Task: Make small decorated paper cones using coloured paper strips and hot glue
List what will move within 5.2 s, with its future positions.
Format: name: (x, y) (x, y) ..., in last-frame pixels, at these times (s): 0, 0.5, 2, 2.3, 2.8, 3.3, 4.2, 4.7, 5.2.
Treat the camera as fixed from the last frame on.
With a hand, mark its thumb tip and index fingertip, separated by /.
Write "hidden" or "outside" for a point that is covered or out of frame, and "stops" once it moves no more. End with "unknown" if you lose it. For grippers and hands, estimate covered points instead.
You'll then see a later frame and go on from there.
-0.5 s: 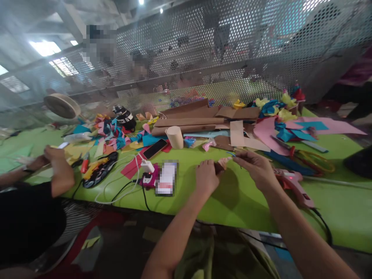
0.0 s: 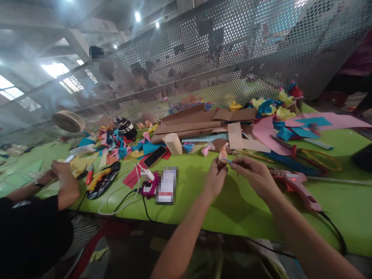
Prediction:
thin twisted blue paper strip: (230, 162) (225, 163) (221, 167) stops
left hand: (226, 168)/(225, 157) (221, 161)/(226, 156) (217, 160)/(221, 163) (215, 160)/(221, 164) (215, 160)/(222, 166) (222, 164)/(224, 165) (219, 161)/(224, 166) (221, 162)/(224, 171) (220, 162)/(227, 168)
right hand: (228, 164)/(229, 166) (226, 165)/(226, 168) (225, 169)/(223, 172) (226, 169)/(223, 170) (226, 170)/(224, 173) (226, 169)/(225, 172) (228, 167)/(227, 171) stops

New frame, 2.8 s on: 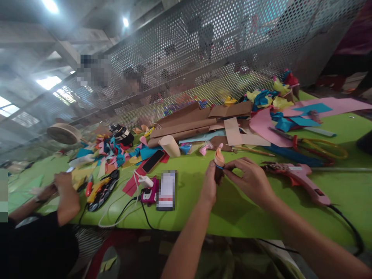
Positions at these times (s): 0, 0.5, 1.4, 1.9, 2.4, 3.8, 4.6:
left hand: (213, 160)/(221, 165) (220, 164)/(224, 164) (217, 161)/(224, 165) (219, 162)/(224, 170) (219, 162)/(227, 168) (218, 161)/(225, 170) (215, 158)/(220, 172)
right hand: (226, 169)/(224, 173) (226, 168)/(225, 172) (227, 167)/(226, 171) (225, 168)/(228, 169) (224, 168)/(229, 170) (226, 167)/(231, 168) (225, 171)/(233, 170)

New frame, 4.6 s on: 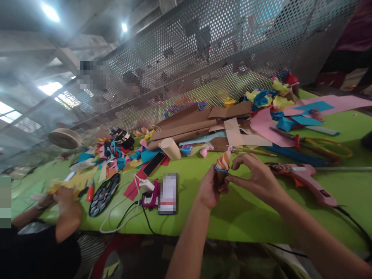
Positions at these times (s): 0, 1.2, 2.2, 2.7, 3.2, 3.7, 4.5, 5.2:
left hand: (216, 160)/(222, 174) (223, 169)/(228, 174) (220, 164)/(227, 169) (217, 163)/(230, 176) (218, 165)/(230, 177) (214, 162)/(230, 182) (217, 162)/(227, 183) (218, 161)/(226, 181)
right hand: (227, 173)/(235, 171) (227, 172)/(235, 173) (226, 170)/(235, 166) (226, 170)/(235, 168) (229, 170)/(234, 167) (227, 172)/(226, 162) (227, 173)/(228, 167) (226, 172)/(228, 167)

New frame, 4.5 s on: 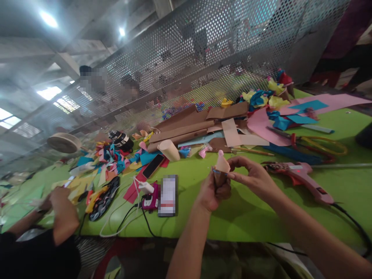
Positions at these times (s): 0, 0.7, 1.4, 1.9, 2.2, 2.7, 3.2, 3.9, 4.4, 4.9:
left hand: (216, 163)/(226, 183) (217, 162)/(225, 181) (216, 162)/(222, 178) (213, 161)/(224, 182) (214, 160)/(222, 179) (215, 161)/(221, 178) (218, 166)/(224, 173) (212, 160)/(221, 178) (211, 159)/(222, 179) (210, 162)/(222, 176)

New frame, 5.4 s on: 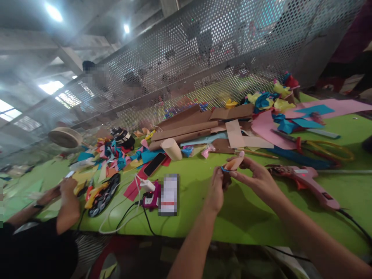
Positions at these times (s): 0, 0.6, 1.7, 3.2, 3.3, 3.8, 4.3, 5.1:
brown paper cone with orange and pink swirl top: (229, 168) (233, 167) (231, 162) (223, 162) (226, 162) (229, 164) (231, 164) (233, 164)
left hand: (223, 167)/(230, 173) (226, 171)/(230, 171) (236, 173)/(228, 164) (235, 173)/(221, 171) (235, 173)/(222, 170) (233, 176)/(228, 172) (232, 176)/(228, 173) (228, 178)/(229, 175)

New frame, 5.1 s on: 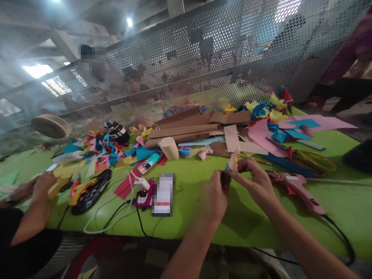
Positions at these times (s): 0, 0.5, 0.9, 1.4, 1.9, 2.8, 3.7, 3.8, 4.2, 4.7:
left hand: (224, 181)/(226, 178) (225, 180)/(225, 178) (224, 180)/(225, 178) (230, 177)/(226, 178) (227, 179)/(225, 177) (227, 178)/(226, 170) (219, 175)/(222, 175) (218, 175)/(221, 176) (210, 172)/(213, 170) (221, 173)/(220, 172)

